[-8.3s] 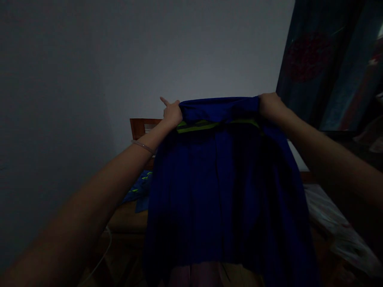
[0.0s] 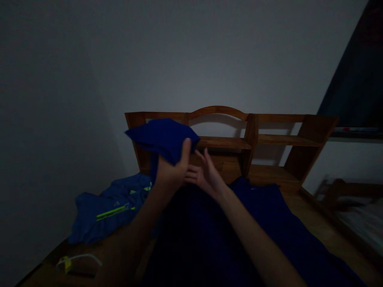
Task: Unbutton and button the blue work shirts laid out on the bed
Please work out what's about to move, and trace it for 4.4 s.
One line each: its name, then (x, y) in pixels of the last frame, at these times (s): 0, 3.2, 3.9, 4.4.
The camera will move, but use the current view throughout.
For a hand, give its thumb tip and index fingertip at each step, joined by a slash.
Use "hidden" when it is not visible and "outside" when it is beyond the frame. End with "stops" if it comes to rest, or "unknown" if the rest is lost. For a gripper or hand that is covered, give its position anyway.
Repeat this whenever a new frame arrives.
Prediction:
left hand: (187, 152)/(177, 139) (167, 219)/(178, 208) (183, 190)/(187, 188) (203, 181)/(205, 183)
right hand: (205, 153)/(190, 155) (276, 203)/(273, 200) (263, 195)/(261, 185) (231, 184)/(229, 185)

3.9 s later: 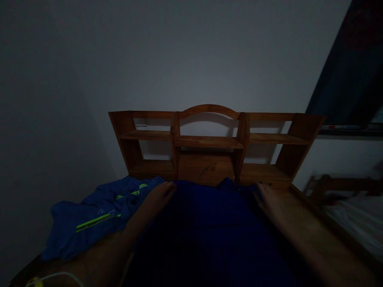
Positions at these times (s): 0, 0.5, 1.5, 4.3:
dark blue work shirt with a yellow-green stripe: (212, 233) (211, 229) (213, 221) (212, 257)
left hand: (172, 193)/(177, 190) (195, 183)/(197, 184) (200, 173)/(197, 175) (153, 257)/(158, 234)
right hand: (255, 195)/(252, 185) (223, 184)/(221, 185) (234, 185)/(237, 182) unknown

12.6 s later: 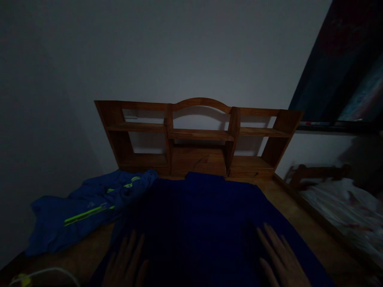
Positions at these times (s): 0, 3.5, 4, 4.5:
dark blue work shirt with a yellow-green stripe: (205, 231) (260, 225) (225, 163) (213, 226)

